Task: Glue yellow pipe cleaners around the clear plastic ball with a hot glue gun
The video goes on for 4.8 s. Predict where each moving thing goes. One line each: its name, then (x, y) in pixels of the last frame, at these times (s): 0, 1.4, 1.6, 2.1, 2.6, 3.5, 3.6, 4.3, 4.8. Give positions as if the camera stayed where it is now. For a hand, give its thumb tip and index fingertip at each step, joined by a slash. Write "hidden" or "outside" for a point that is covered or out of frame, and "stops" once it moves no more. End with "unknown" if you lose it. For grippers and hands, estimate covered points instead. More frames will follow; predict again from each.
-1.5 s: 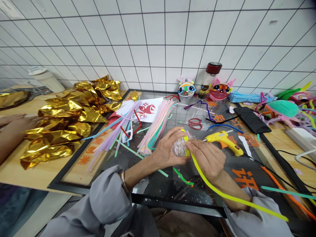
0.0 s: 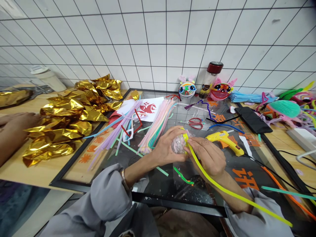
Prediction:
long yellow pipe cleaner: (226, 191) (199, 186) (199, 187) (199, 188) (200, 189) (202, 190) (203, 189) (205, 187) (206, 187)
left hand: (185, 154)/(188, 134) (187, 158)/(187, 133) (186, 158)/(187, 134) (187, 158)/(187, 135) (187, 159)/(188, 134) (188, 161)/(190, 137) stops
right hand: (188, 148)/(185, 142) (200, 145)/(195, 133) (197, 141)/(202, 126) (196, 140)/(201, 131) (198, 138)/(204, 126) (193, 153)/(183, 150) (194, 153)/(185, 151) (194, 154)/(187, 151) (195, 153)/(188, 150)

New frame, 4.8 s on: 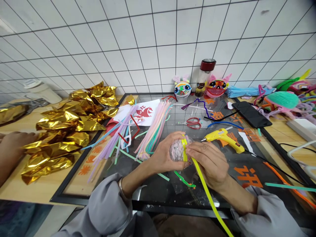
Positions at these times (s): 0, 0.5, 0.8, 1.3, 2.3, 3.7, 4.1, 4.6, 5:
clear plastic ball: (181, 149) (181, 149) (182, 150) (181, 150) (181, 151) (183, 152) (183, 153) (182, 152) (185, 155)
long yellow pipe cleaner: (206, 191) (208, 191) (206, 191) (199, 194) (197, 196) (195, 197) (195, 199) (200, 192) (172, 185)
left hand: (188, 165)/(185, 139) (188, 165)/(184, 134) (188, 165)/(186, 138) (188, 167)/(188, 140) (187, 166)/(188, 141) (187, 166)/(185, 141) (187, 167)/(186, 141) (186, 160)/(184, 139) (183, 152)/(183, 139)
right hand: (194, 156)/(185, 154) (193, 155)/(186, 154) (193, 155)/(186, 154) (191, 156)/(186, 155) (188, 155)/(183, 154) (191, 146)/(188, 148) (192, 147)/(190, 152) (206, 194)/(187, 187) (214, 145)/(202, 133)

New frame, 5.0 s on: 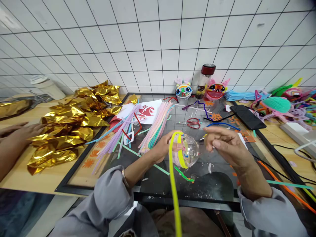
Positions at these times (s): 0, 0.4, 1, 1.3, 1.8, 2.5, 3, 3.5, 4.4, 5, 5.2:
long yellow pipe cleaner: (172, 178) (107, 126) (130, 171) (165, 175) (168, 178) (169, 180) (171, 180) stops
yellow hot glue gun: (217, 131) (216, 135) (228, 122) (221, 115) (213, 125) (210, 127) stops
left hand: (184, 148)/(183, 136) (179, 141)/(180, 131) (181, 147)/(182, 134) (182, 149)/(182, 133) (187, 157)/(184, 134) (187, 159)/(184, 135) (187, 158)/(184, 136) (189, 160)/(185, 136) stops
right hand: (213, 141)/(202, 131) (219, 134)/(227, 134) (224, 130)/(232, 133) (216, 124)/(225, 128) (211, 131)/(218, 135) (209, 134)/(212, 134) (209, 134)/(214, 137) (209, 134)/(215, 137) stops

